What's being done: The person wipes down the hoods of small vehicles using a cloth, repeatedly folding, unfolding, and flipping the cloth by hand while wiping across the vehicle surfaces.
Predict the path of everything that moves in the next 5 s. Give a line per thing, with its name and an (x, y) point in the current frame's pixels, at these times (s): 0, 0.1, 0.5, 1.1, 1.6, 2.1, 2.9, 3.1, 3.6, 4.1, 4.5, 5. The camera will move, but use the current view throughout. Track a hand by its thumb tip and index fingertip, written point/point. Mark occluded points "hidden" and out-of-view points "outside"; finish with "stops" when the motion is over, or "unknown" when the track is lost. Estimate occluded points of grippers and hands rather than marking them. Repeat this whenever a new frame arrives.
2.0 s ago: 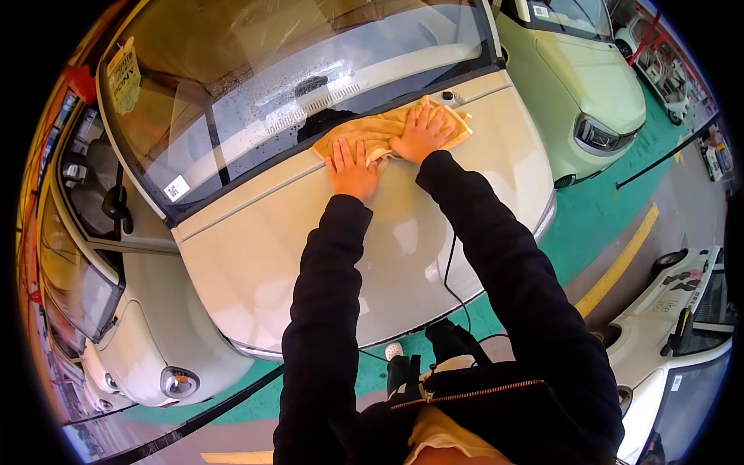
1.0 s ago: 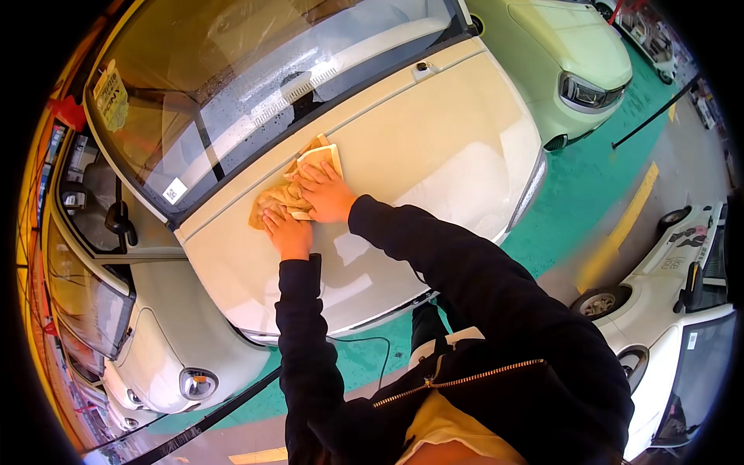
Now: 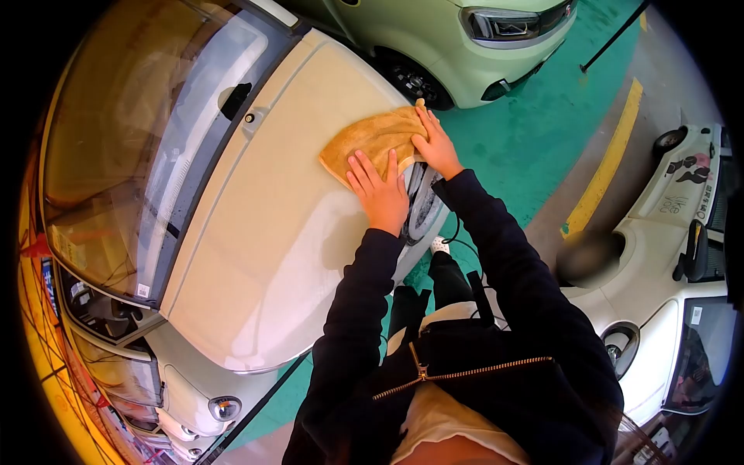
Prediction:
orange cleaning cloth: (374, 142) (382, 145) (416, 198) (381, 260) (348, 329) (321, 336) (314, 318) (217, 317) (287, 278) (284, 264) (279, 265) (251, 333)
left hand: (401, 175)/(393, 149) (407, 185)/(405, 158) (417, 239)/(426, 218) (371, 302)/(377, 285) (349, 345)/(341, 315) (307, 334)/(312, 310) (272, 313)/(265, 301) (214, 342)/(204, 331) (279, 307)/(274, 297) (297, 277)/(278, 261) (297, 277)/(279, 263) (262, 340)/(248, 332)
right hand: (416, 136)/(419, 109) (423, 143)/(426, 117) (438, 212)/(438, 200) (398, 264)/(402, 259) (375, 343)/(344, 348) (376, 309)/(384, 283) (323, 300)/(326, 263) (266, 321)/(258, 277) (337, 290)/(331, 268) (299, 265)/(283, 247) (298, 266)/(283, 247) (258, 337)/(247, 325)

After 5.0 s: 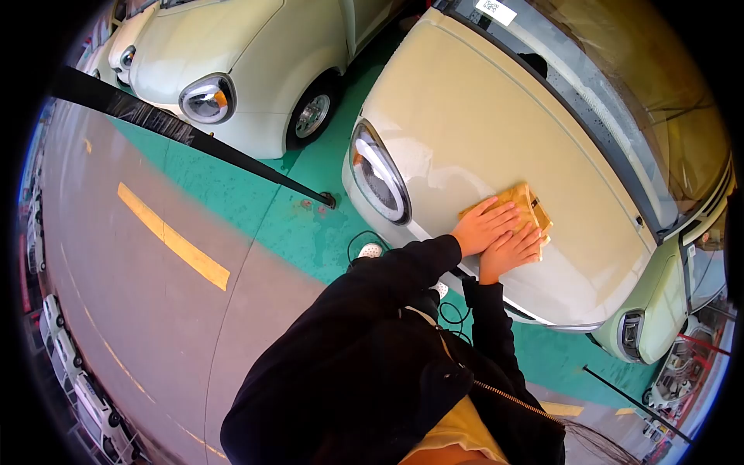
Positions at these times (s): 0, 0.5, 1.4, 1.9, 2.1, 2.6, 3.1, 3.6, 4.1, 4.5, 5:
orange cleaning cloth: (511, 217) (388, 148) (418, 231) (475, 293) (474, 320) (595, 291) (524, 212) (550, 189) (490, 228) (488, 267) (451, 307)
left hand: (504, 232)/(516, 215) (382, 178)/(374, 155) (407, 242)/(403, 233) (458, 292)/(451, 285) (468, 305)/(465, 300) (569, 288)/(575, 282) (491, 234)/(489, 229) (533, 207)/(528, 200) (470, 267)/(467, 261) (443, 280)/(452, 249) (391, 278)/(396, 269)
right hand: (509, 229)/(531, 221) (383, 169)/(386, 145) (408, 239)/(406, 228) (462, 305)/(468, 301) (471, 321)/(478, 320) (574, 311)/(584, 318) (490, 233)/(515, 224) (531, 207)/(546, 193) (486, 260)/(492, 253) (480, 299)/(483, 288) (507, 299)/(498, 294)

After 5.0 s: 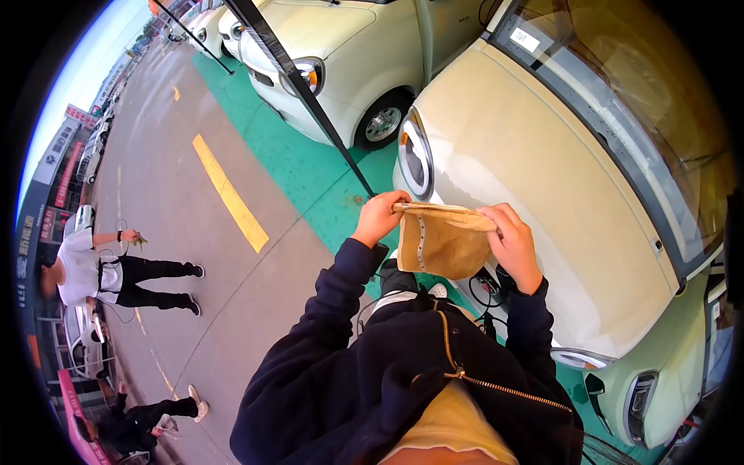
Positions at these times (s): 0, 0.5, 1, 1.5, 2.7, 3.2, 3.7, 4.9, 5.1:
orange cleaning cloth: (444, 236) (522, 119) (497, 195) (499, 187) (526, 133) (511, 191) (496, 181) (470, 160) (520, 206)
left hand: (400, 208)/(406, 200) (434, 117)/(447, 98) (422, 228)/(429, 221) (428, 193)/(431, 186) (454, 99)/(453, 93) (452, 182)/(473, 166) (490, 192)/(500, 174) (476, 183)/(478, 165) (525, 232)/(534, 214)
right hand: (495, 229)/(483, 212) (602, 183)/(601, 166) (533, 272)/(533, 265) (550, 239)/(551, 227) (603, 177)/(607, 160) (534, 247)/(549, 225) (503, 211)/(525, 195) (487, 182)/(495, 158) (533, 237)/(550, 217)

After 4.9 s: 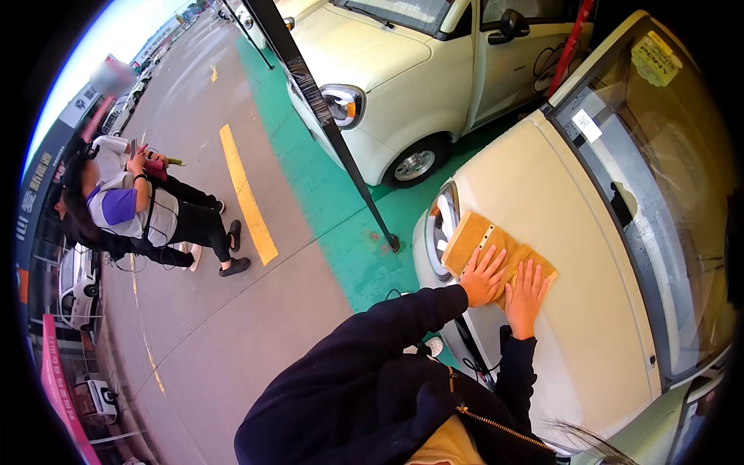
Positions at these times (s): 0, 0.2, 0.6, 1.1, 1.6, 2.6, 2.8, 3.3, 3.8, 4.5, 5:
orange cleaning cloth: (498, 258) (533, 315) (546, 335) (592, 239) (601, 221) (623, 229) (649, 212) (625, 233) (584, 266) (511, 327) (503, 362)
left hand: (497, 283)/(504, 264) (530, 343)/(544, 327) (533, 350)/(553, 344) (583, 237)/(597, 222) (591, 215)/(605, 204) (613, 220)/(625, 212) (633, 204)/(647, 194) (611, 224)/(628, 225) (575, 253)/(589, 260) (506, 312)/(512, 320) (489, 393)/(505, 372)
right hand: (508, 285)/(523, 263) (536, 345)/(558, 332) (543, 357)/(572, 353) (591, 257)/(615, 246) (604, 234)/(621, 230) (631, 259)/(636, 246) (658, 237)/(662, 226) (633, 251)/(637, 243) (584, 298)/(592, 291) (510, 365)/(526, 341) (499, 392)/(512, 374)

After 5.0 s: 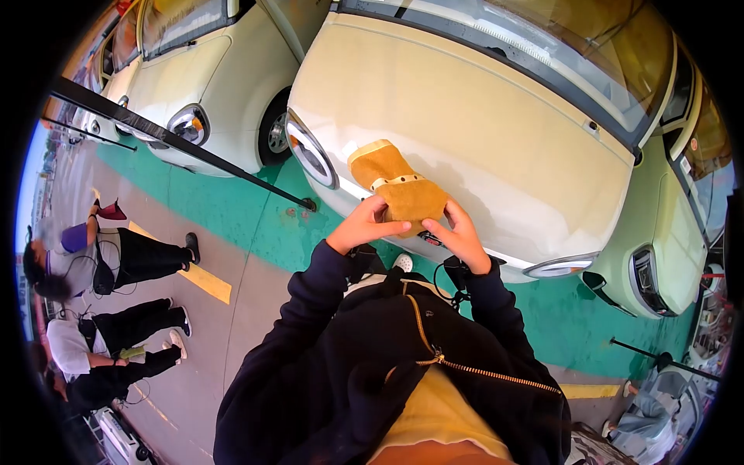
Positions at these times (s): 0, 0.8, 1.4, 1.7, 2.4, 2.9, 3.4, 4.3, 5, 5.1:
orange cleaning cloth: (401, 189) (439, 209) (498, 154) (491, 167) (474, 153) (447, 154) (378, 122) (332, 164) (464, 216) (487, 223)
left hand: (409, 225)/(414, 198) (407, 183)/(396, 180) (442, 170)/(447, 150) (472, 190)/(480, 165) (475, 192)/(468, 167) (455, 194)/(443, 171) (390, 156)/(372, 136) (365, 192)/(343, 183) (474, 249)/(469, 237) (490, 256)/(490, 244)
right hand: (424, 220)/(425, 197) (476, 213)/(476, 207) (518, 191)/(526, 180) (511, 215)/(529, 192) (468, 184)/(481, 150) (448, 183)/(451, 149) (376, 143)/(375, 111) (348, 182)/(334, 171) (487, 240)/(478, 230) (506, 248)/(500, 237)

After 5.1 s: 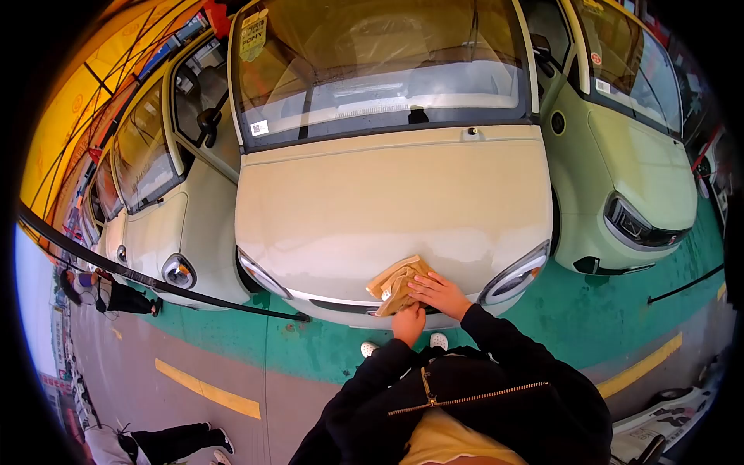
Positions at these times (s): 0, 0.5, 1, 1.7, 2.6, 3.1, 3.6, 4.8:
orange cleaning cloth: (399, 284) (516, 274) (414, 368) (469, 339) (560, 212) (534, 229) (545, 221) (465, 207)
left hand: (420, 311)/(418, 300) (466, 315)/(453, 288) (402, 370)/(411, 356) (456, 353)/(444, 339) (522, 242)/(494, 218) (514, 284)/(498, 263) (509, 260)/(498, 241) (468, 214)/(445, 206)
right hand: (425, 298)/(411, 291) (526, 292)/(528, 280) (419, 367)/(416, 340) (486, 319)/(484, 307) (587, 140)/(575, 135) (566, 200)/(560, 199) (571, 180)/(563, 174) (475, 215)/(459, 191)

